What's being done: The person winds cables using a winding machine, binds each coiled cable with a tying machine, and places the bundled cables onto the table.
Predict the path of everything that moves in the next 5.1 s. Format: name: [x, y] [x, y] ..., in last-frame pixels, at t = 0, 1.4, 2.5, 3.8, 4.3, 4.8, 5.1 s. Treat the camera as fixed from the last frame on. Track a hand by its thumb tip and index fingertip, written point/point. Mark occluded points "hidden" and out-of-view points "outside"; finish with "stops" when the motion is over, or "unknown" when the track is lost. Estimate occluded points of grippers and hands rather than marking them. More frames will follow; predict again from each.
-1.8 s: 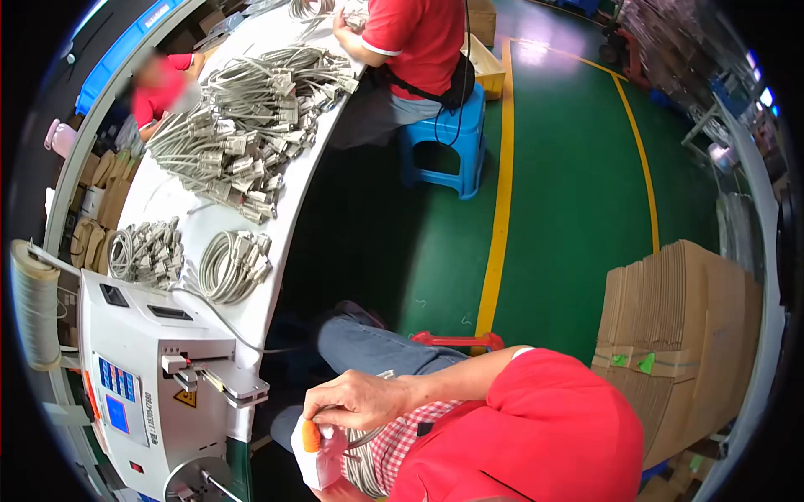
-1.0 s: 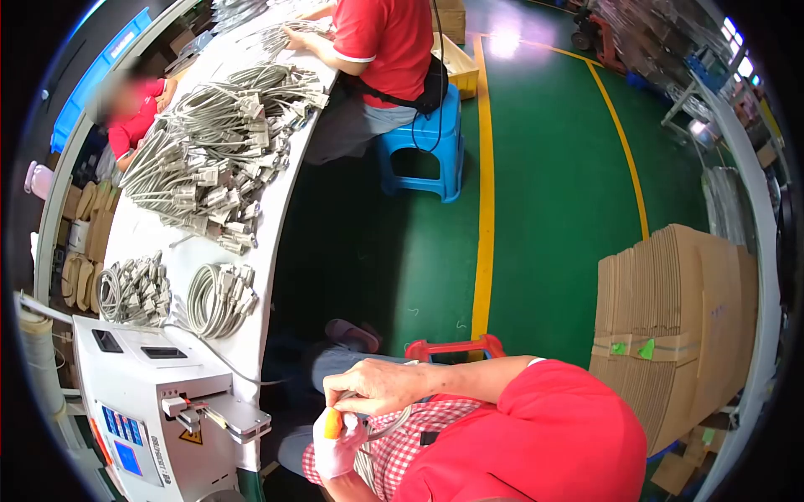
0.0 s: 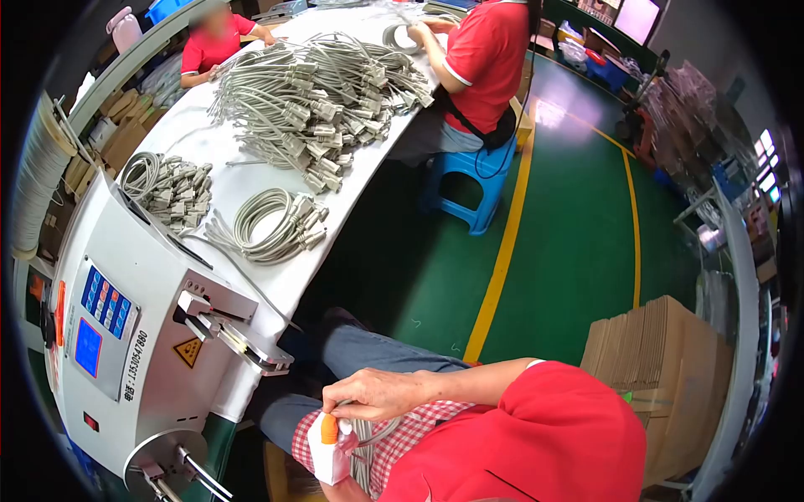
grey coiled cable: [369, 428] [278, 378] [323, 412] [361, 405] [238, 177] hidden hidden
left hand: [334, 416]/[339, 424] [219, 340]/[217, 343] [310, 434]/[301, 434] [346, 406]/[338, 405] [323, 400]/[323, 396] stops
right hand: [338, 415]/[334, 412] [228, 319]/[235, 314] [301, 423]/[294, 408] [335, 400]/[320, 386] [256, 178]/[246, 155] [223, 258]/[230, 252] outside

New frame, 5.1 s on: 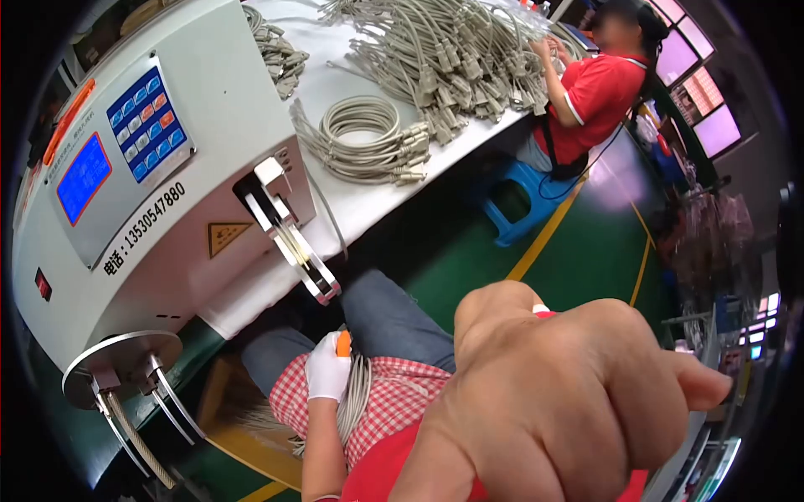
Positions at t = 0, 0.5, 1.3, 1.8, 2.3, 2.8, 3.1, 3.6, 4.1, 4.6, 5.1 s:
grey cable with connectors: hidden hidden hidden hidden hidden hidden hidden [324, 420] [324, 487] [196, 398] [197, 434]
left hand: [343, 343]/[342, 337] [343, 347]/[341, 338] [287, 418]/[282, 413] [292, 449]/[295, 450] [301, 452]/[306, 459] [314, 427]/[316, 432] [318, 433]/[319, 437] [310, 435]/[318, 436] [246, 448]/[254, 448] outside [223, 490]/[224, 486]
right hand: [672, 464]/[601, 461] [683, 455]/[617, 459] [701, 399]/[628, 412] [710, 391]/[634, 407] [709, 374]/[629, 394] [505, 405]/[483, 387] [337, 429]/[325, 419] [338, 414]/[346, 415] [360, 480]/[376, 460] [336, 374]/[348, 387] [367, 443]/[375, 434]

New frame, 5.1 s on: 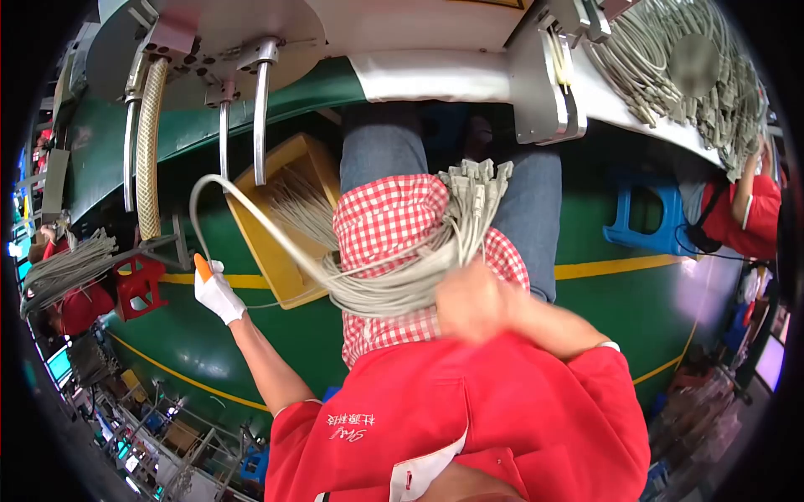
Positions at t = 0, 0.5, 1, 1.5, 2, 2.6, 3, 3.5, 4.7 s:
grey cable with connectors: [232, 190] [241, 139] [256, 128] [287, 126] [288, 127] [272, 127] [265, 114] [272, 93] [339, 319]
left hand: [211, 266]/[216, 262] [220, 253]/[239, 262] [218, 248]/[240, 259] [227, 250]/[244, 256] [230, 249]/[251, 257] [247, 254]/[262, 259] [249, 260]/[262, 265] [246, 264]/[262, 273] [310, 335]/[310, 309]
right hand: [439, 318]/[453, 314] [405, 277]/[426, 281] [412, 241]/[425, 253] [492, 185]/[477, 222] [450, 174]/[445, 197] [443, 261]/[447, 251] [430, 262]/[446, 241] [442, 239]/[442, 229] [373, 316]/[362, 314]

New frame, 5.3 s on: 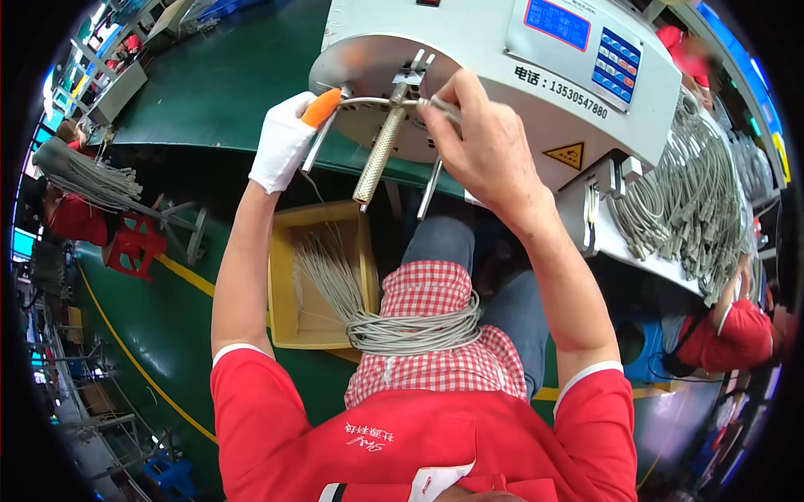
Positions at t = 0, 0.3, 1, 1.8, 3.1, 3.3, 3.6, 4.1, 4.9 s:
grey cable with connectors: [364, 100] [349, 106] [370, 156] [336, 265] [517, 297] [514, 305] [509, 311] [528, 327] [551, 325]
left hand: [332, 100]/[325, 122] [274, 124]/[285, 145] [271, 152]/[302, 164] [270, 224]/[292, 237] [353, 300]/[349, 282] [332, 279]/[329, 254] [483, 320]/[493, 266] [516, 323]/[519, 309] [546, 316]/[542, 311]
right hand: [429, 111]/[451, 103] [537, 182]/[555, 151] [488, 200]/[512, 154] [375, 298]/[371, 255] [552, 290]/[546, 270] [541, 292]/[534, 275] [527, 298]/[518, 285] [544, 306]/[549, 294] [568, 311]/[570, 305]

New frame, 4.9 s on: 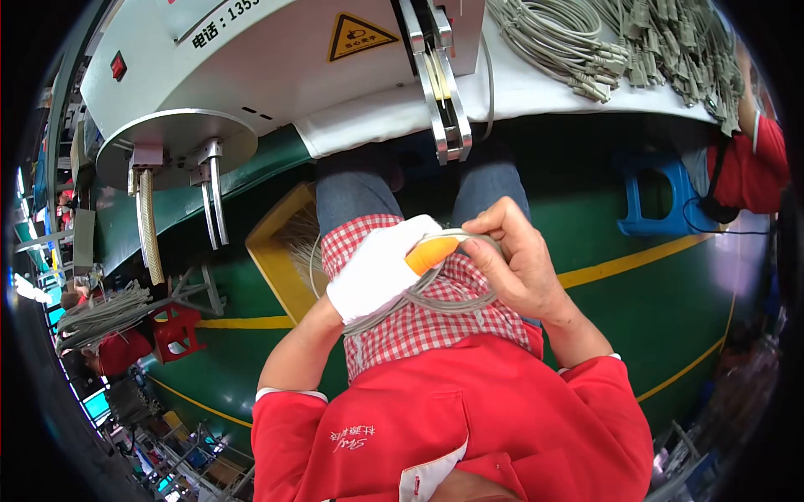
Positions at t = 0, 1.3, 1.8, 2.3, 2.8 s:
grey cable with connectors: [452, 270] [471, 232] [446, 238] [484, 257] outside
left hand: [442, 259]/[442, 250] [405, 196]/[436, 161] [407, 259]/[411, 253] [450, 254]/[451, 243] [339, 243]/[348, 239]
right hand: [468, 242]/[472, 230] [481, 177]/[475, 144] [454, 243]/[454, 222] [480, 258]/[497, 234] [544, 16]/outside

